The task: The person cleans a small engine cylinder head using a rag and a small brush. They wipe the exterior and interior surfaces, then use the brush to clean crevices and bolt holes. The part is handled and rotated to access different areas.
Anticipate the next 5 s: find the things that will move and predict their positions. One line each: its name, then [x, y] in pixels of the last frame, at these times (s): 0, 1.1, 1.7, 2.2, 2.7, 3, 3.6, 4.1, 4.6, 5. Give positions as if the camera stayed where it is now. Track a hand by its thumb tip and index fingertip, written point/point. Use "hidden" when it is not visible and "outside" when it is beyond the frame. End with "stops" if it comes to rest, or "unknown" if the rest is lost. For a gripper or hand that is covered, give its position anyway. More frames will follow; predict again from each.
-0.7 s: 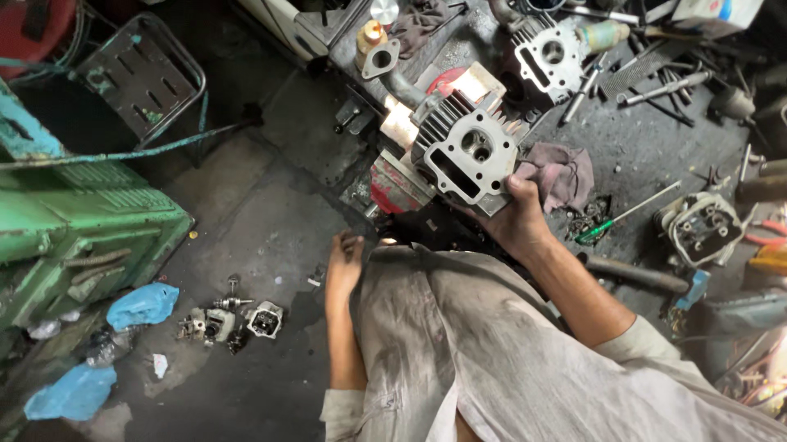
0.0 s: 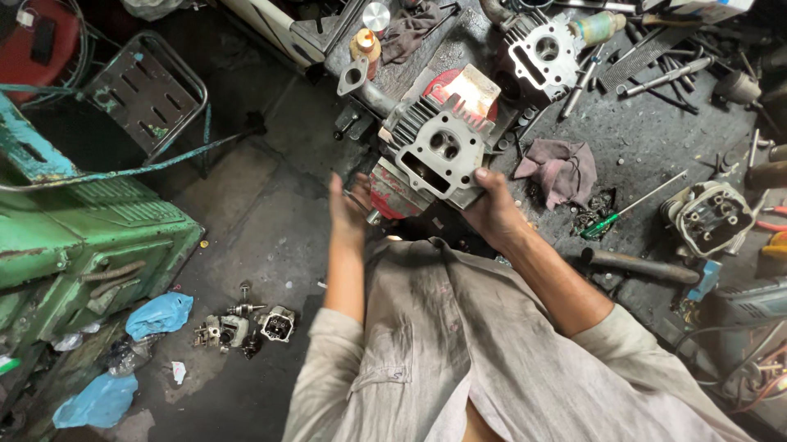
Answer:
finned engine cylinder head with intake pipe: [437, 145] [414, 148] [426, 147] stops
dirty mauve rag: [559, 171] [559, 171] [559, 171] [559, 171] [559, 171] [559, 171] [550, 162] [573, 323] [526, 276] [488, 191]
steel vise handle: hidden hidden hidden [393, 232] [391, 234] [396, 236] [341, 196] stops
left hand: [326, 171]/[357, 174] [459, 259]/[458, 252] [475, 271]/[471, 263] [482, 292]/[463, 285] [475, 257]/[459, 259] [450, 271]/[454, 265] [323, 210]/[292, 200] [523, 309]/[517, 264] [456, 259]/[454, 250] [457, 264]/[458, 247]
right hand: [479, 171]/[444, 160] [427, 167]/[429, 157] [436, 161]/[425, 147] [435, 163]/[427, 155] [437, 165]/[431, 158] [443, 168]/[432, 164] [544, 182]/[565, 169] [591, 314]/[584, 291] [595, 281]/[584, 267] [486, 177]/[453, 137]

